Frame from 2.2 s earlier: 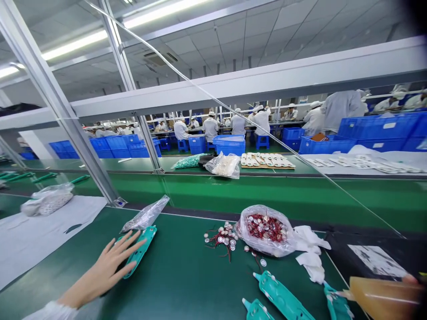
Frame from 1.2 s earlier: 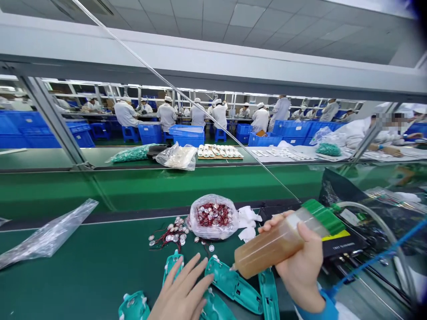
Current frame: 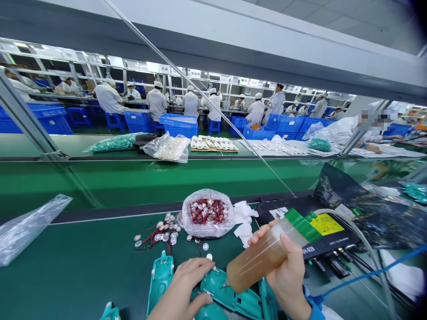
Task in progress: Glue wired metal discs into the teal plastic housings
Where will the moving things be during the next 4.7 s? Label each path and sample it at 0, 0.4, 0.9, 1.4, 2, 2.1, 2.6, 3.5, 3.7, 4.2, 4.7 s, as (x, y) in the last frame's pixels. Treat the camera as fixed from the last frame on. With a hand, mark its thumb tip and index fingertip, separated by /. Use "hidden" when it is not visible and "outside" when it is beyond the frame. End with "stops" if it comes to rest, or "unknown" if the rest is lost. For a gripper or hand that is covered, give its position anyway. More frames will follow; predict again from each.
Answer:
glue bottle with green cap: (268, 253) (267, 253) (267, 254) (269, 253) (270, 253) (270, 254) (271, 254) (274, 255) (276, 257) (279, 260) (281, 263)
right hand: (282, 233)/(273, 228) (281, 233)/(271, 227) (281, 236)/(269, 231) (282, 238)/(272, 231) (283, 239)/(271, 232) (283, 239)/(272, 232) (284, 241)/(272, 233) (285, 243)/(273, 238) (286, 247)/(273, 233) (286, 254)/(276, 237) (284, 255)/(274, 237)

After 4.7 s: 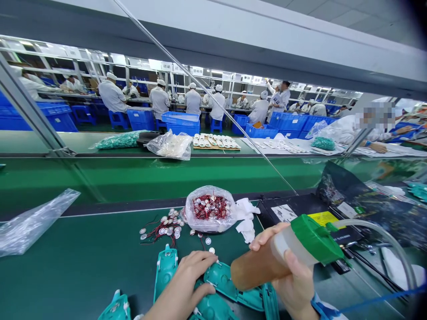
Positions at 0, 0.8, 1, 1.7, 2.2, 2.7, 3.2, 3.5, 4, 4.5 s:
glue bottle with green cap: (282, 255) (273, 253) (273, 252) (273, 253) (274, 252) stops
right hand: (285, 247)/(276, 231) (282, 239)/(272, 232) (282, 237)/(272, 230) (282, 239)/(272, 228) (283, 241)/(272, 229) (282, 240)/(271, 229) (282, 239)/(273, 229) stops

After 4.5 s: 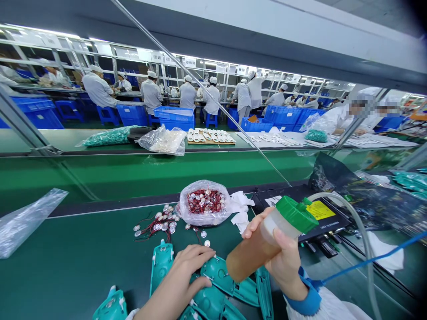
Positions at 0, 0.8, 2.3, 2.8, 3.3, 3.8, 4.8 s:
glue bottle with green cap: (268, 240) (267, 240) (293, 234) (281, 237) (259, 253) (255, 256) (257, 257)
left hand: (208, 278)/(220, 252) (209, 281)/(220, 255) (212, 281)/(220, 254) (191, 305)/(200, 287) (198, 314)/(203, 293) stops
right hand: (274, 227)/(265, 218) (276, 227)/(266, 216) (311, 225)/(294, 215) (305, 215)/(286, 213) (273, 233)/(260, 227) (268, 237)/(256, 230) (269, 238)/(255, 229)

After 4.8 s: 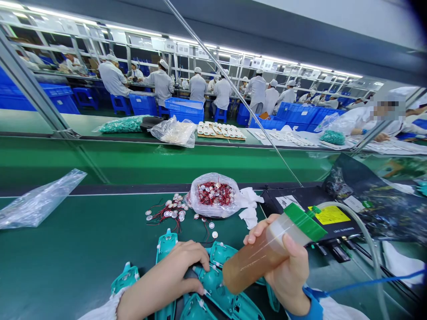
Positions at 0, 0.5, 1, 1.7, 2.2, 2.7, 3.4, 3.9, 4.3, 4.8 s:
glue bottle with green cap: (270, 251) (269, 250) (273, 248) (279, 250) (281, 254) (283, 255) (284, 256) (281, 256) (269, 253) (266, 250)
left hand: (205, 296)/(210, 276) (205, 295)/(209, 276) (207, 293)/(210, 276) (210, 294)/(210, 276) (210, 293)/(211, 276) (208, 294)/(210, 275) (209, 294)/(210, 275) (210, 296)/(211, 276) (212, 299)/(214, 278) (214, 299)/(214, 279)
right hand: (284, 233)/(268, 224) (285, 233)/(270, 223) (286, 235)/(271, 224) (291, 244)/(276, 227) (293, 250)/(276, 231) (296, 256)/(278, 234) (297, 255)/(278, 233) (290, 254)/(273, 228) (269, 250)/(255, 232) (268, 236)/(257, 225)

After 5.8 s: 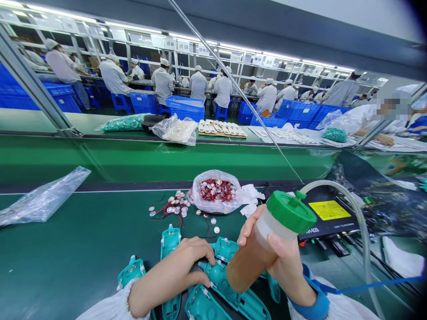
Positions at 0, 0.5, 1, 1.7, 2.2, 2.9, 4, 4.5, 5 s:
glue bottle with green cap: (268, 243) (266, 242) (263, 239) (269, 241) (272, 240) (277, 240) (289, 251) (268, 269) (263, 270)
left hand: (218, 287)/(217, 272) (219, 286)/(216, 271) (215, 291)/(215, 272) (215, 288)/(215, 273) (213, 291)/(214, 273) (215, 290)/(215, 271) outside/(205, 294) outside/(212, 290) outside/(213, 287)
right hand: (268, 233)/(256, 220) (269, 231)/(258, 220) (270, 222)/(260, 216) (276, 225)/(264, 215) (279, 227)/(268, 216) (285, 224)/(271, 216) (318, 225)/(292, 218) (286, 250)/(265, 235) (280, 256)/(261, 240)

